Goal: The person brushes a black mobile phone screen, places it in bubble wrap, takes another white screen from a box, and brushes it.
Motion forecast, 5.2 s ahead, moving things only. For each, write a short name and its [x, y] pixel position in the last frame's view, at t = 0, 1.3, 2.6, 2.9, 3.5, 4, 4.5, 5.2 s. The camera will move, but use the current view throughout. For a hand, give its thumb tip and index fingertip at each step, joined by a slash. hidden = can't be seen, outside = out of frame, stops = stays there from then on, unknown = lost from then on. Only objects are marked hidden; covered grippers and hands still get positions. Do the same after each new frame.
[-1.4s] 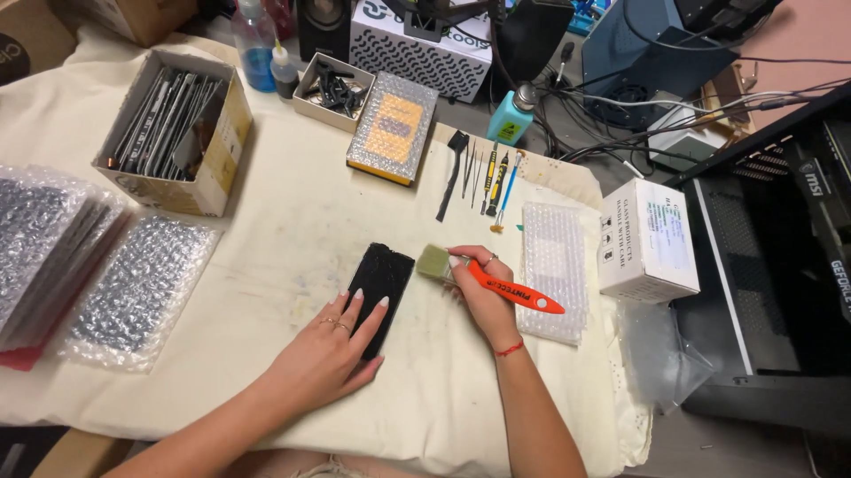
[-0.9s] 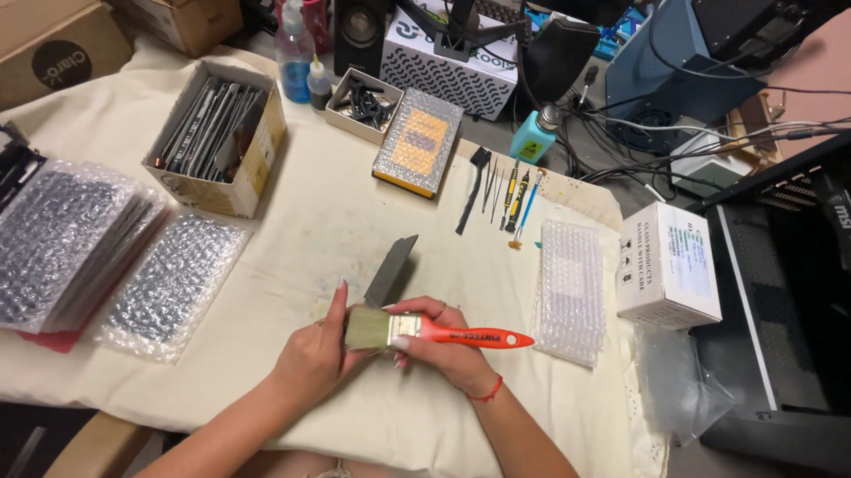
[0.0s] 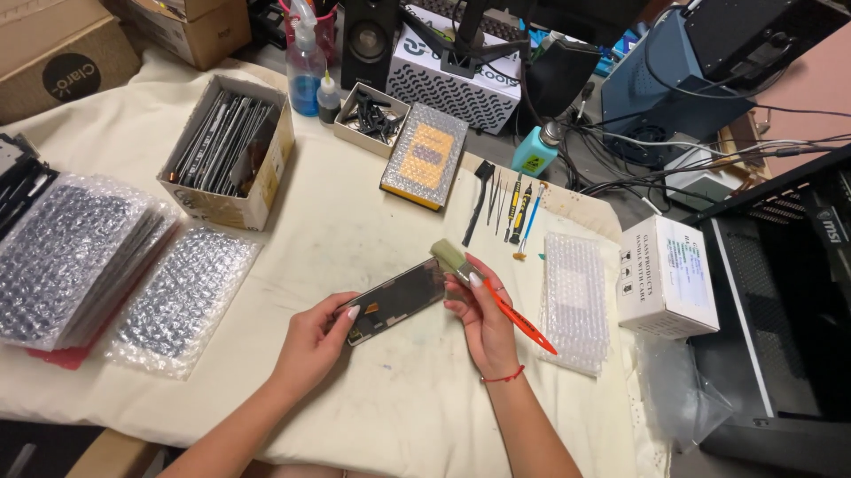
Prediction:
black phone screen with orange flex cable: [392, 300] [352, 276] [349, 270] [351, 274] [371, 288] [384, 299] [395, 317] [403, 346]
orange-handled paintbrush: [492, 295] [451, 342] [433, 370] [452, 348] [455, 341] [460, 340] [471, 333] [442, 347]
left hand: [350, 314]/[362, 296] [350, 311]/[349, 287] [357, 330]/[357, 290] [371, 330]/[365, 292] [379, 341]/[381, 298] [385, 355]/[389, 318] [385, 372]/[406, 331] [386, 391]/[406, 364]
right hand: [474, 278]/[468, 257] [423, 353]/[412, 324] [391, 359]/[392, 331] [422, 329]/[428, 304] [424, 321]/[431, 298] [426, 319]/[436, 293] [440, 311]/[453, 283] [409, 336]/[414, 305]

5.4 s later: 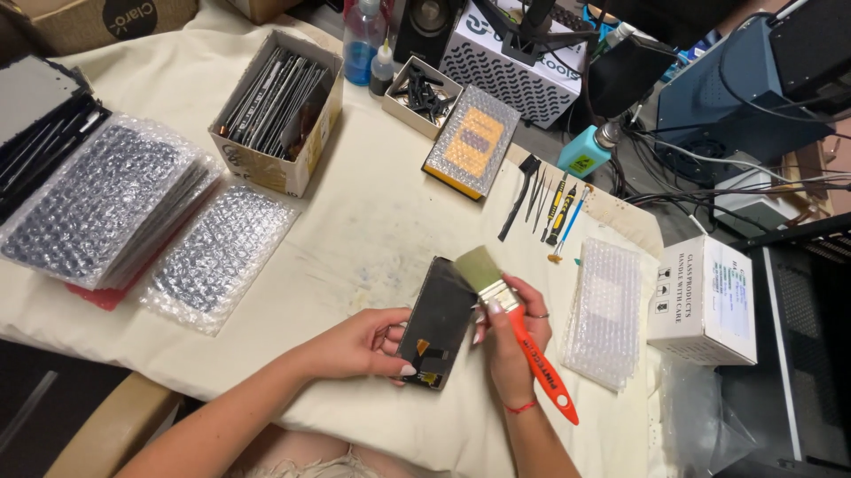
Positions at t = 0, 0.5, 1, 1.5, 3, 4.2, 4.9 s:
black phone screen with orange flex cable: [437, 323] [429, 298] [403, 261] [405, 261] [486, 267] [481, 301] [472, 296]
orange-handled paintbrush: [517, 327] [514, 327] [513, 338] [526, 301] [518, 288] stops
clear bubble wrap sleeve: [602, 312] [602, 312] [602, 312] [602, 312] [609, 307] [436, 187] [440, 196]
left hand: [412, 372]/[443, 332] [410, 347]/[427, 300] [398, 315]/[400, 259] [399, 313]/[402, 260] [602, 354]/[613, 317] [423, 232]/[424, 219] [429, 251]/[437, 233]
right hand: [491, 303]/[502, 278] [486, 306]/[498, 282] [476, 335]/[468, 312] [513, 302]/[528, 329] [502, 277]/[493, 265] [485, 309]/[481, 294] [479, 304]/[476, 296]

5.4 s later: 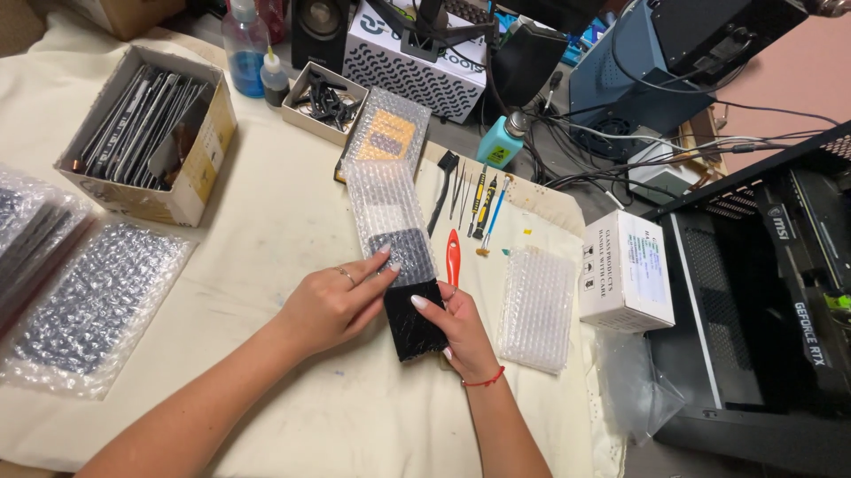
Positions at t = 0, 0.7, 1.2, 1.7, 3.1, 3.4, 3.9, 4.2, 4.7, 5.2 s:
black phone screen with orange flex cable: [410, 295] [372, 323] [366, 290] [360, 274] [369, 269] [367, 260] [371, 260] [371, 259] [236, 280] [121, 289]
clear bubble wrap sleeve: [390, 223] [340, 250] [341, 254] [339, 255] [357, 250] [360, 251] [370, 258] [370, 259] [232, 282] [115, 291]
left hand: [380, 292]/[395, 272] [322, 224]/[379, 222] [317, 225]/[371, 226] [348, 253]/[374, 229] [365, 247]/[378, 239] [369, 249]/[382, 242] [378, 259]/[394, 249] [395, 285]/[402, 265] [242, 338]/[245, 285] [55, 340]/[45, 311]
right hand: [411, 294]/[409, 287] [380, 328]/[379, 307] [390, 332]/[387, 303] [390, 313]/[386, 309] [408, 312]/[402, 290] [405, 308]/[400, 287] [405, 310]/[408, 303] [407, 304]/[408, 297] [408, 302]/[398, 306] [394, 302]/[388, 306]

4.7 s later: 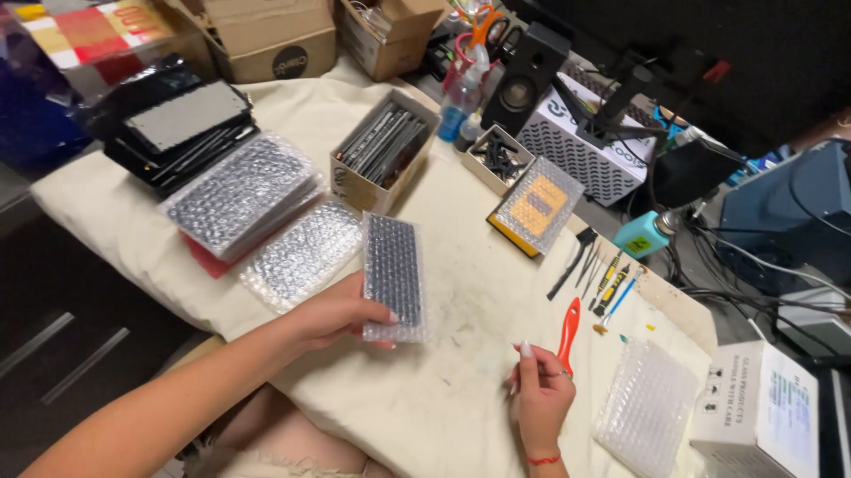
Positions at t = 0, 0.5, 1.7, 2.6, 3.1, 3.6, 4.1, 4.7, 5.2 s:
black phone screen with orange flex cable: [392, 276] [302, 252] [319, 253] stops
clear bubble wrap sleeve: [392, 276] [302, 252] [319, 254] stops
left hand: [396, 322]/[405, 282] [275, 272]/[271, 250] [360, 152]/[375, 149] [364, 150]/[372, 152] [366, 147]/[367, 149] [369, 149]/[372, 149] [371, 158]/[377, 162] [380, 138]/[373, 138] [369, 149]/[365, 153]
right hand: [526, 349]/[515, 349] [509, 345]/[500, 347] [495, 343]/[488, 352] stops

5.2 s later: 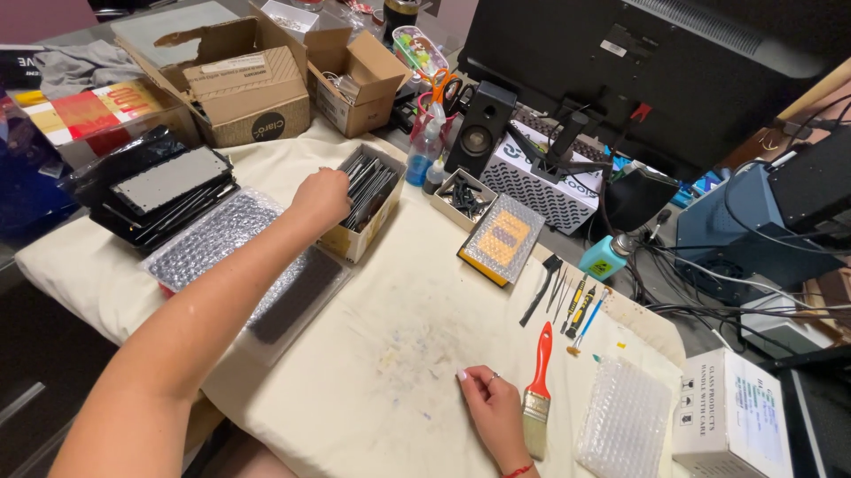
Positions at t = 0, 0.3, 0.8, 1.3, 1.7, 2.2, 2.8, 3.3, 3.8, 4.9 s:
orange-handled paintbrush: [539, 385] [539, 385] [539, 385] [539, 385] [537, 379] [534, 384] [548, 376] [561, 374] [567, 369] [555, 372]
white-framed phone screen: hidden [352, 173] [372, 167] [458, 338] [476, 339] [475, 327] [465, 293] [461, 318] [476, 332] [416, 232]
black phone screen with rounded corners: hidden hidden hidden hidden hidden [477, 340] [477, 340] [477, 340] [473, 351] [411, 247]
left hand: [338, 199]/[335, 203] [336, 189]/[330, 197] [350, 166]/[342, 180] [439, 331]/[430, 340] [467, 367]/[441, 325] [479, 363]/[441, 313] [441, 307]/[451, 309] [453, 351]/[460, 328] [467, 354]/[450, 323] [418, 245]/[402, 219]
right hand: [462, 374]/[459, 386] [462, 375]/[459, 386] [460, 376]/[458, 384] [496, 366]/[490, 371] [523, 370]/[546, 363] [529, 373]/[540, 379] [550, 358]/[548, 364] [578, 364]/[555, 350] [575, 359]/[562, 343] [562, 364]/[547, 353]

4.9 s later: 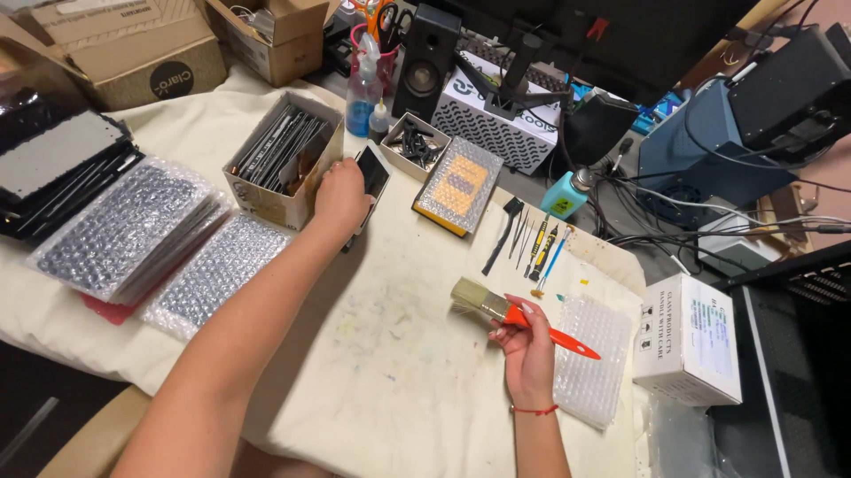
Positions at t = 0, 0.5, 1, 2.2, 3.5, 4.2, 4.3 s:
orange-handled paintbrush: [520, 317] [519, 317] [537, 322] [451, 344] [476, 360] [472, 379] [464, 400]
white-framed phone screen: [366, 186] [373, 185] [416, 305] [396, 334] stops
black phone screen with rounded corners: [363, 203] [370, 196] [340, 208] stops
left hand: [372, 200]/[351, 173] [367, 202]/[364, 176] [410, 310]/[399, 277] [383, 400]/[384, 333] [380, 398]/[365, 313] [379, 396]/[386, 337] [379, 396]/[386, 336]
right hand: [526, 310]/[511, 300] [522, 310]/[507, 298] [534, 312]/[525, 293] [422, 336]/[414, 325] [446, 346]/[439, 336] [442, 367]/[433, 356] [432, 397]/[420, 388]

